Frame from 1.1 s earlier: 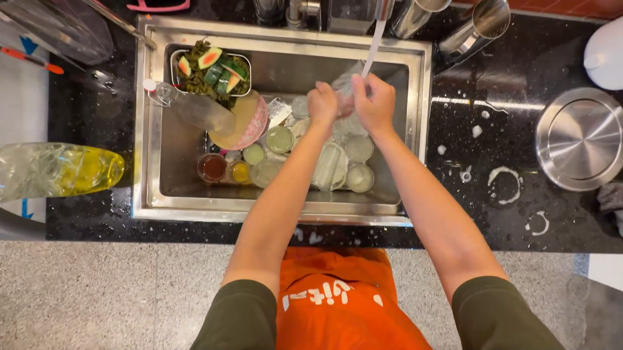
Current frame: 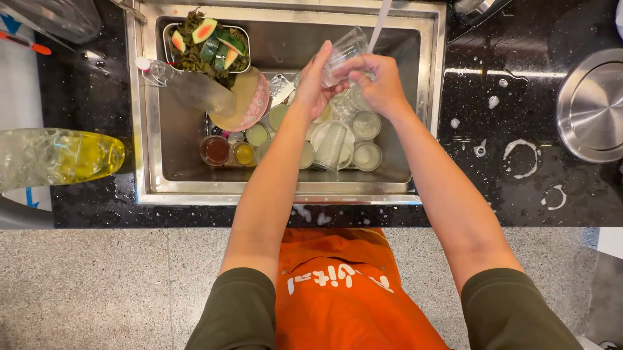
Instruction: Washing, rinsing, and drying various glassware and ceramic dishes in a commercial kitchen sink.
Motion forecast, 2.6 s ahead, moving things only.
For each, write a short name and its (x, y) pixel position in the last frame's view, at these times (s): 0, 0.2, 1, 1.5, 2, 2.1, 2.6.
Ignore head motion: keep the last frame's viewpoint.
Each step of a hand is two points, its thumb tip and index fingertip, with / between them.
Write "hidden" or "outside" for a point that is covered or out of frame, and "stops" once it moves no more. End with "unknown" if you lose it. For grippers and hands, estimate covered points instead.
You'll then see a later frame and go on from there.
clear drinking glass: (346, 55) (349, 61) (368, 67) (357, 67) (363, 102) (363, 107) (375, 96)
left hand: (329, 46)/(340, 56) (353, 69)/(345, 47) (347, 51)/(348, 60) (332, 64)/(340, 66) (351, 69)/(345, 92) (350, 68)/(344, 96) (386, 118)/(367, 88)
right hand: (351, 71)/(342, 70) (370, 52)/(359, 59) (379, 69)/(370, 71) (364, 68)/(355, 73) (385, 80)/(383, 92) (386, 85)/(385, 95) (399, 90)/(388, 91)

